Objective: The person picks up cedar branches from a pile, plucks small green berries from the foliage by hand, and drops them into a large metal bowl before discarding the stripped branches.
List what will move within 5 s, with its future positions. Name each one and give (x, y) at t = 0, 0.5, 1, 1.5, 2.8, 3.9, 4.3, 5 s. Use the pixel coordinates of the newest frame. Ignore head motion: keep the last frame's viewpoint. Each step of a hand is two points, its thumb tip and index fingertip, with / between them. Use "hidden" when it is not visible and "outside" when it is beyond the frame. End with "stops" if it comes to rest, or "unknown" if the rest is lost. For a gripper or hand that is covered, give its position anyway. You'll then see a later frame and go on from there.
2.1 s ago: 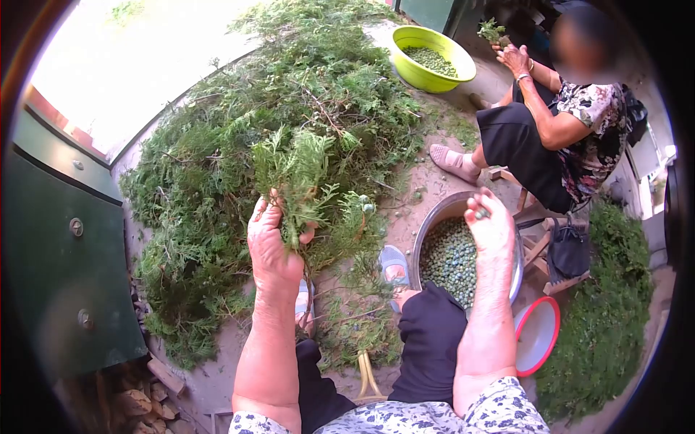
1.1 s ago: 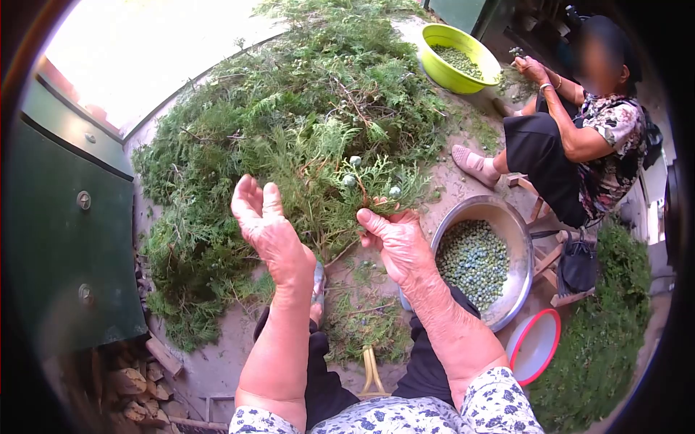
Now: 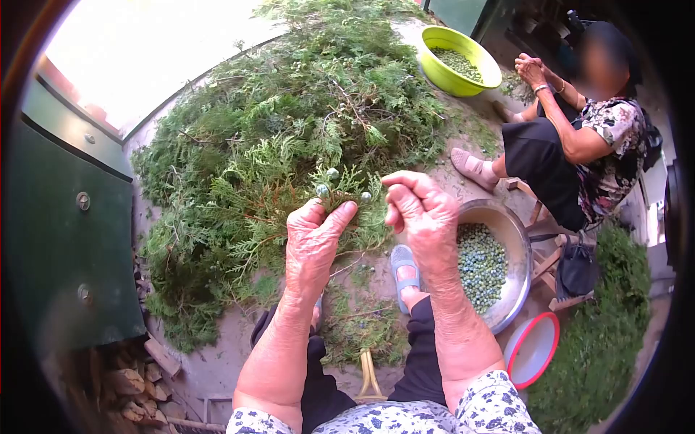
leafy cedar branch with berries: (313, 201) (319, 201) (339, 191) (357, 205) (360, 206) (336, 204) (340, 203) (370, 210)
left hand: (354, 207)/(354, 196) (358, 214)/(358, 205) (374, 216)/(368, 207) (379, 218)/(378, 217) (373, 213)/(369, 211) (296, 184)/(312, 190) (345, 194)/(329, 168) (357, 203)/(357, 191)
right hand: (392, 191)/(387, 183) (366, 209)/(371, 195) (394, 183)/(388, 185) (408, 179)/(411, 176) (412, 189)/(402, 188) (361, 208)/(356, 200) (361, 215)/(355, 207) (394, 195)/(397, 183)

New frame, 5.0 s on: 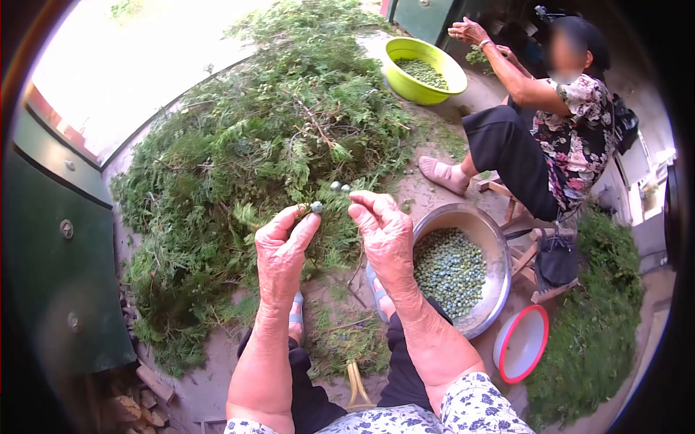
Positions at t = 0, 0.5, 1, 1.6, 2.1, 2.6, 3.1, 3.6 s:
leafy cedar branch with berries: (328, 226) (338, 234) (316, 247) (316, 219) (324, 221) (330, 222) (338, 246) (307, 236)
left hand: (315, 220)/(315, 209) (319, 220)/(321, 217) (300, 214)/(298, 213) (319, 222)/(323, 212) (327, 223)/(326, 228) (334, 224)/(335, 217) (345, 231)/(344, 228) (264, 209)/(275, 206)
right hand: (350, 210)/(352, 198) (397, 206)/(399, 198) (357, 242)/(352, 236) (332, 229)/(332, 223) (341, 209)/(350, 196) (374, 198)/(366, 195) (360, 215)/(353, 219) (452, 244)/(453, 232)

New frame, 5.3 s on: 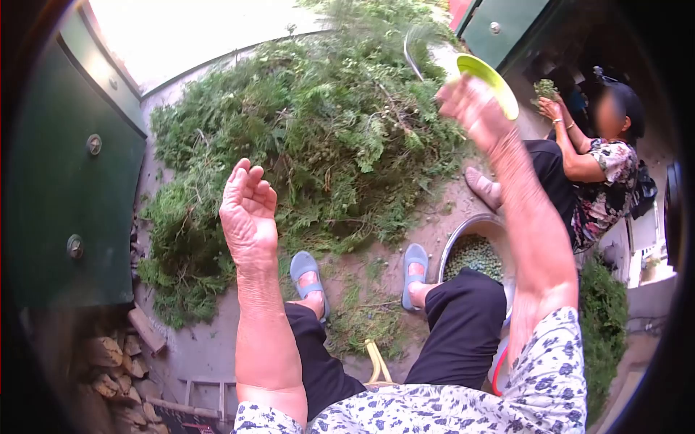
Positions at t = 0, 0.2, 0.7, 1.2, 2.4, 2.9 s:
cedar branch with long bare stem: hidden hidden hidden (370, 236) (407, 326) (382, 345)
left hand: (237, 171)/(244, 164) (211, 176)/(220, 169) (223, 183)/(234, 176) (270, 177)/(284, 167) (375, 329)/(380, 319) (367, 334)/(368, 326)
right hand: (456, 98)/(452, 97) (437, 101)/(431, 100) (374, 231)/(374, 226) (354, 248)/(354, 244) (394, 368)/(396, 368) (385, 391)/(377, 389)

